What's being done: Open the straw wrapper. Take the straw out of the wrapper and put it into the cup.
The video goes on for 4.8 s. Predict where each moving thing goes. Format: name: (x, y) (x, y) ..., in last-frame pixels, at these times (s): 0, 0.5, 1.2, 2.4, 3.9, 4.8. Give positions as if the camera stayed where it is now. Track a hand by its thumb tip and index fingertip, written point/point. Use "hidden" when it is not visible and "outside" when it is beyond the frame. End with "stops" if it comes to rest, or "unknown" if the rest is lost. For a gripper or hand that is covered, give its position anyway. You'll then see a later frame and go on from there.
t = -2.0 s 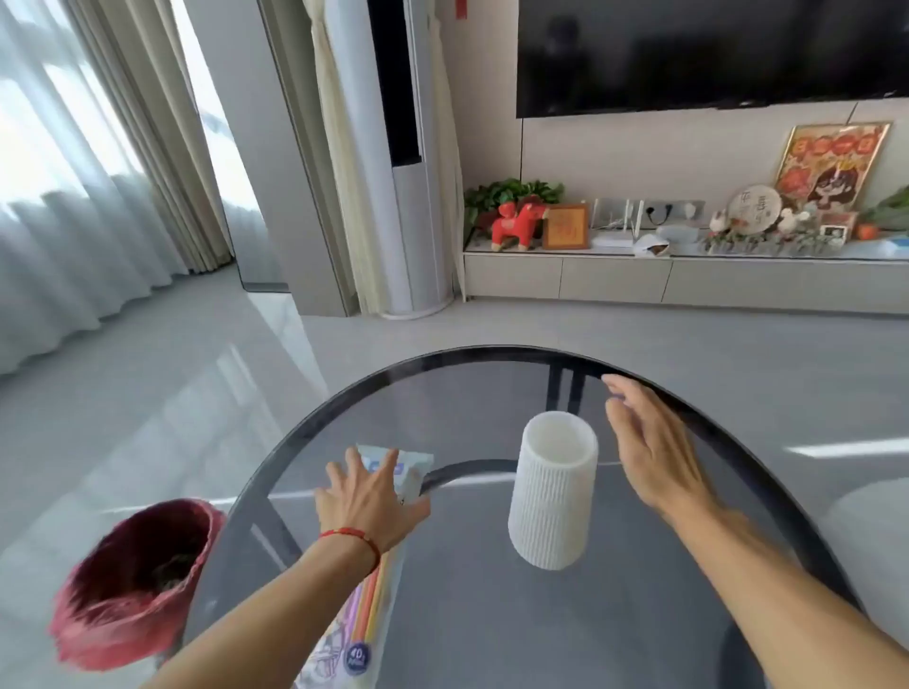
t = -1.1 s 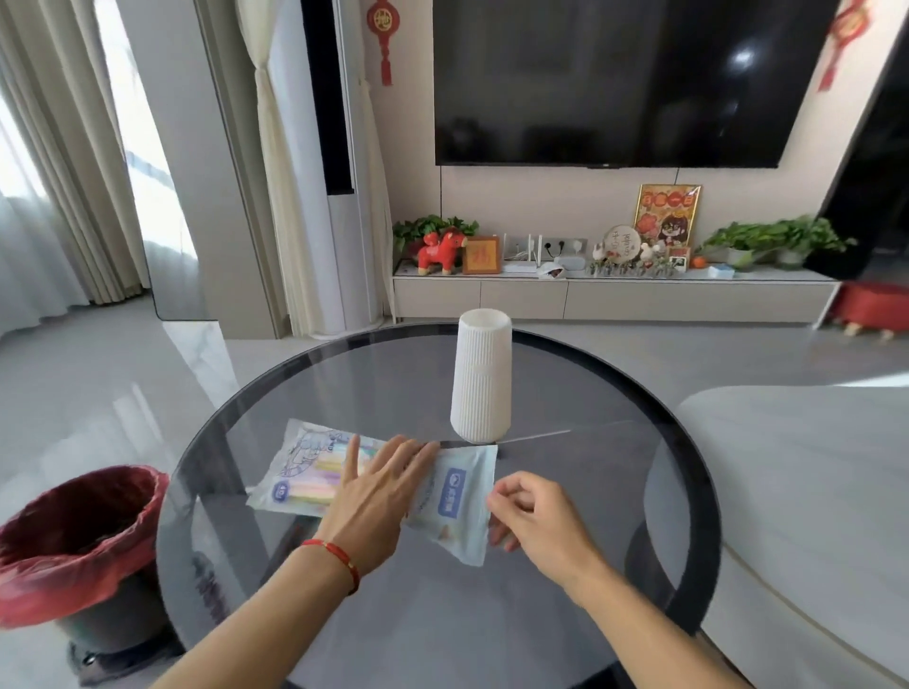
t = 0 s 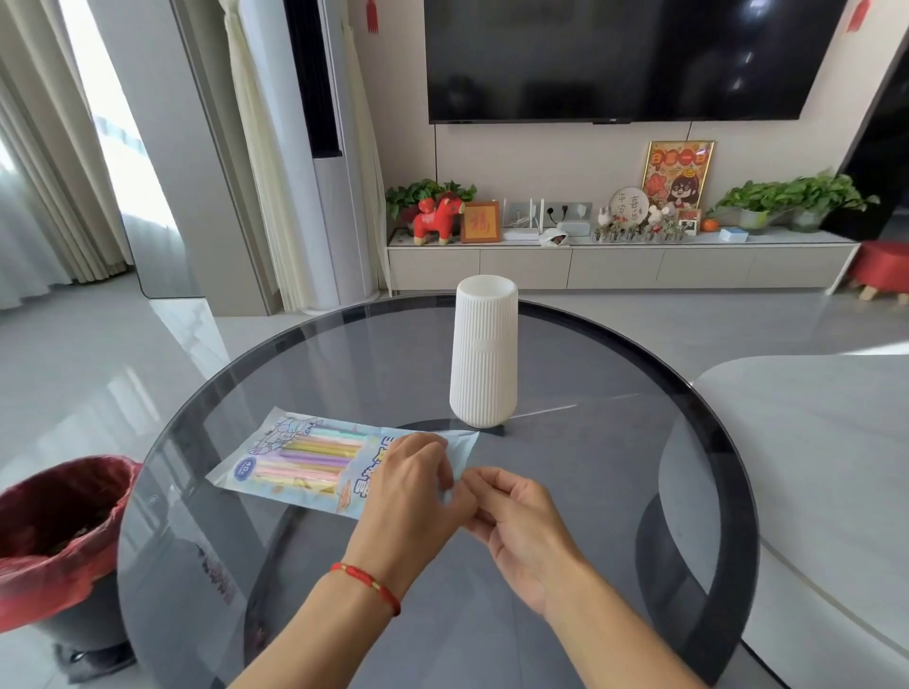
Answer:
light blue plastic straw package: (345, 466) (345, 473) (353, 469) (331, 481) (319, 494) (313, 497)
bunch of colorful straws (orange, teal, purple): hidden hidden hidden hidden (475, 470) (491, 458)
left hand: (460, 487)/(441, 492) (447, 477)/(446, 490) (426, 468)/(426, 481) (455, 523)/(451, 409) (422, 524)/(427, 441) (410, 511)/(437, 432)
right hand: (463, 478)/(448, 482) (457, 486)/(451, 496) (461, 492)/(466, 499) (452, 467)/(469, 508) (481, 463)/(480, 467) (537, 427)/(511, 441)

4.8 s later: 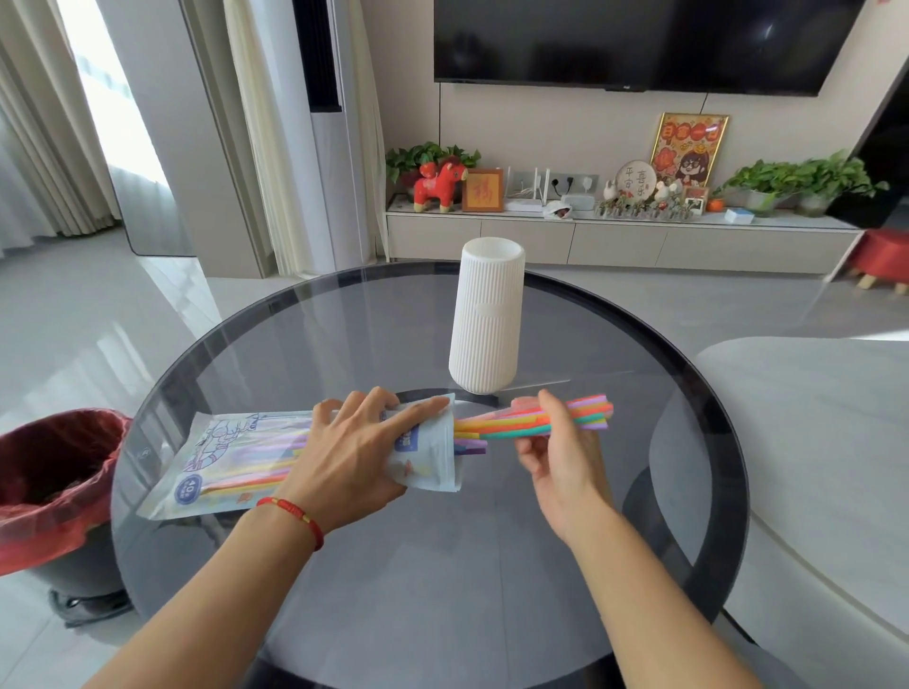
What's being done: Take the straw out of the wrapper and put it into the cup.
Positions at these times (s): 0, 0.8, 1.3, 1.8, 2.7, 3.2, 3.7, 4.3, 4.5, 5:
light blue plastic straw package: (310, 455) (302, 469) (301, 471) (299, 474) (298, 472) (306, 474) (305, 475) (304, 468) (312, 466) (281, 473)
bunch of colorful straws (orange, teal, purple): (490, 423) (726, 340) (616, 371) (644, 178) (581, 183) (494, 239) stops
left hand: (407, 472)/(436, 396) (438, 519)/(434, 396) (447, 521)/(439, 395) (455, 502)/(435, 380) (446, 486)/(424, 369) (438, 501)/(420, 383) (450, 516)/(426, 392) (439, 504)/(425, 394) (444, 505)/(434, 397) (421, 514)/(414, 410)
right hand: (538, 395)/(511, 407) (768, 289)/(727, 313) (603, 347)/(615, 371) (635, 165)/(622, 178) (568, 174)/(560, 191) (523, 223)/(546, 215) (484, 472)/(483, 411) (497, 433)/(489, 429) (492, 423)/(492, 419) (546, 421)/(547, 425)

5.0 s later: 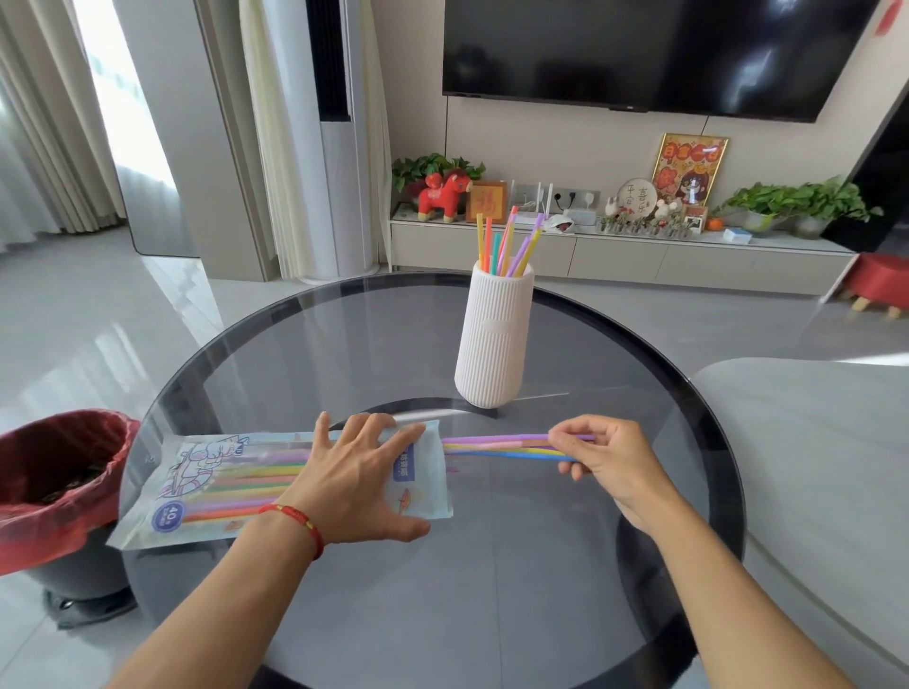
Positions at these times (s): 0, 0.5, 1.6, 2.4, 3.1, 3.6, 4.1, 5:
bunch of colorful straws (purple, yellow, blue): (469, 448) (523, 441) (671, 364) (553, 380) (568, 401) (555, 389) (718, 220) (521, 258)
left hand: (427, 525)/(421, 422) (515, 446)/(491, 438) (487, 490)/(467, 450) (527, 505)/(529, 430) (498, 483)/(503, 423) (498, 490)/(508, 435) (521, 326)/(478, 255) (526, 303)/(492, 260)
right hand: (550, 436)/(551, 440) (615, 402)/(601, 413) (659, 338)/(647, 363) (524, 367)/(543, 392) (528, 390)/(540, 413) (522, 395)/(540, 416) (658, 216)/(654, 233) (522, 166)/(572, 133)

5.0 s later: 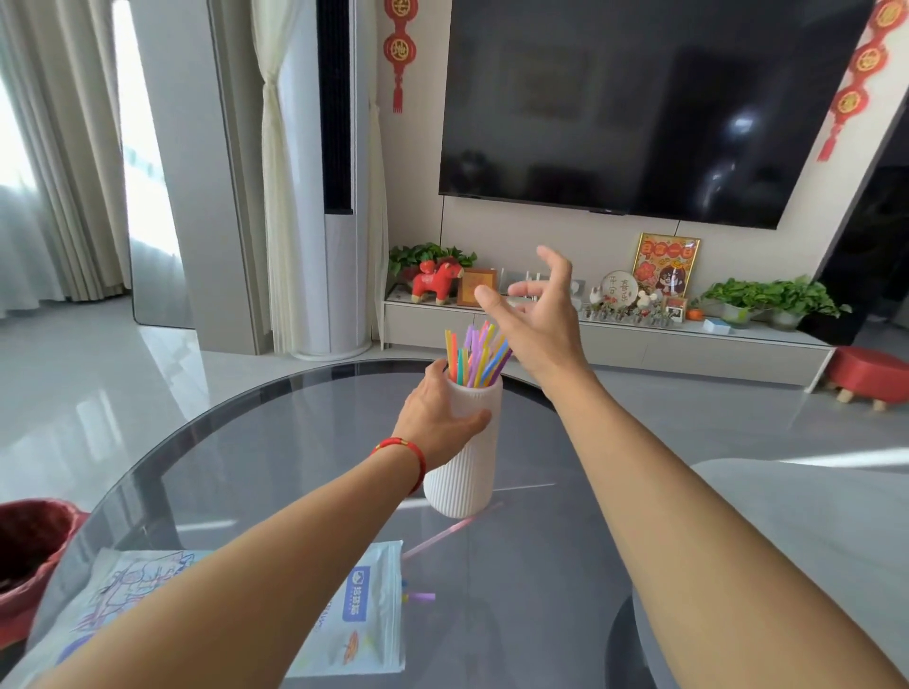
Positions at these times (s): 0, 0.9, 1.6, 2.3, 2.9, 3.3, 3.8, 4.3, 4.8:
light blue plastic straw package: (213, 618) (213, 618) (232, 599) (238, 602) (237, 608) (241, 606) (224, 601) stops
bunch of colorful straws (pink, yellow, purple): hidden hidden hidden (428, 590) (430, 583) (431, 589) (425, 576) (531, 558) (573, 488)
left hand: (489, 410)/(459, 365) (403, 643)/(397, 515) (375, 674)/(390, 523) (385, 664)/(389, 515) (383, 662)/(390, 518) (388, 662)/(394, 522) (371, 667)/(379, 530) (557, 650)/(578, 524) (584, 500)/(553, 544)
right hand: (483, 286)/(531, 256) (538, 471)/(518, 481) (463, 564)/(455, 527) (403, 607)/(396, 554) (413, 592)/(421, 599) (409, 611)/(426, 575) (518, 596)/(542, 604) (625, 598)/(640, 602) (681, 543)/(721, 499)

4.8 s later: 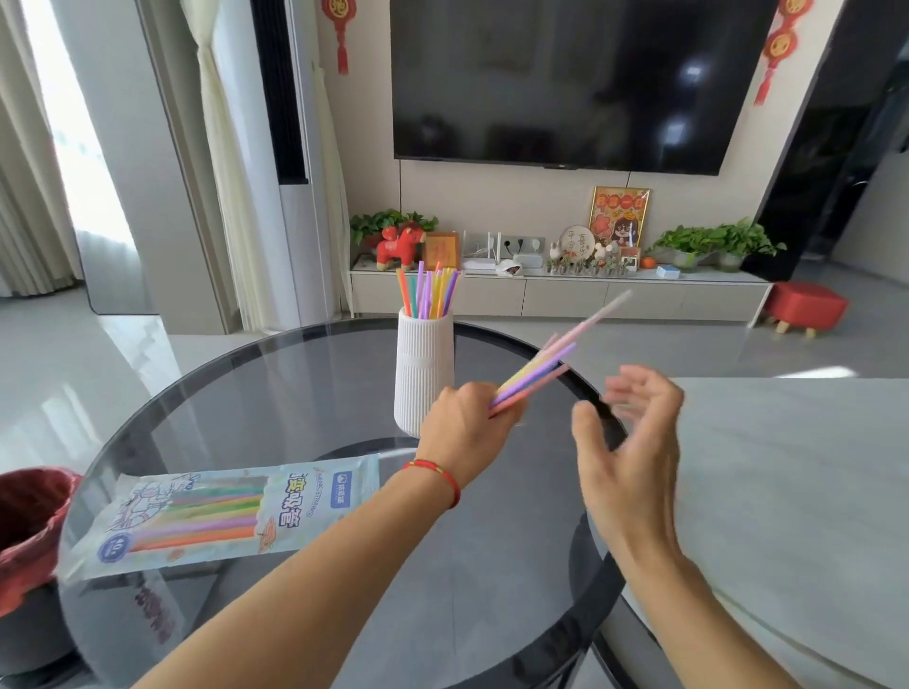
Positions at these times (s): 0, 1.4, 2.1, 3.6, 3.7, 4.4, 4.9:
light blue plastic straw package: (227, 513) (227, 513) (227, 513) (227, 513) (227, 513) (250, 503) (269, 429)
bunch of colorful straws (pink, yellow, purple): (511, 389) (471, 415) (574, 259) (433, 305) (433, 305) hidden hidden
left hand: (518, 395)/(494, 429) (393, 474)/(401, 449) (452, 331)/(420, 298) (449, 346)/(411, 303) (429, 372)/(376, 316) (355, 535)/(371, 446) (341, 502)/(394, 416)
right hand: (578, 402)/(610, 371) (428, 394)/(447, 442) (563, 224)/(550, 264) (433, 216)/(420, 219) (462, 226)/(447, 232) (407, 487)/(393, 474) (371, 487)/(370, 468)

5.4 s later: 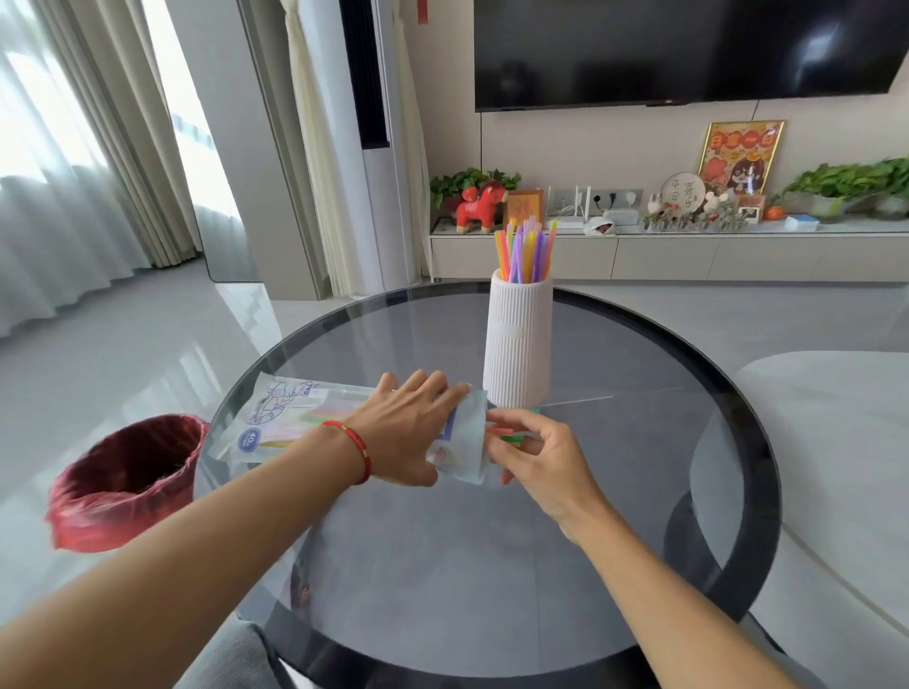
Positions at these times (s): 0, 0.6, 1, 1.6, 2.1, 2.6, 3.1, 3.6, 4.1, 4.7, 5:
light blue plastic straw package: (352, 426) (346, 441) (343, 448) stops
bunch of colorful straws (green, orange, yellow): (504, 435) (490, 436) (487, 438) (593, 438) (595, 435) (637, 368) (577, 404) (699, 185) (591, 189) (529, 264) (532, 267)
left hand: (435, 468)/(466, 385) (432, 467)/(455, 397) (423, 474)/(448, 403) (414, 496)/(444, 407) (597, 466)/(620, 388) (654, 398)/(605, 422) (526, 421)/(494, 345) (551, 303)/(490, 227) (553, 288)/(520, 258) (549, 292)/(516, 267) (549, 306)/(512, 278)
right hand: (482, 436)/(481, 415) (511, 411)/(515, 406) (523, 434)/(525, 429) (686, 449)/(683, 440) (692, 450)/(677, 434) (629, 345)/(614, 341) (542, 340)/(547, 396) (711, 114)/(690, 173) (578, 143)/(556, 193) (514, 193)/(511, 177) (550, 157)/(525, 183)

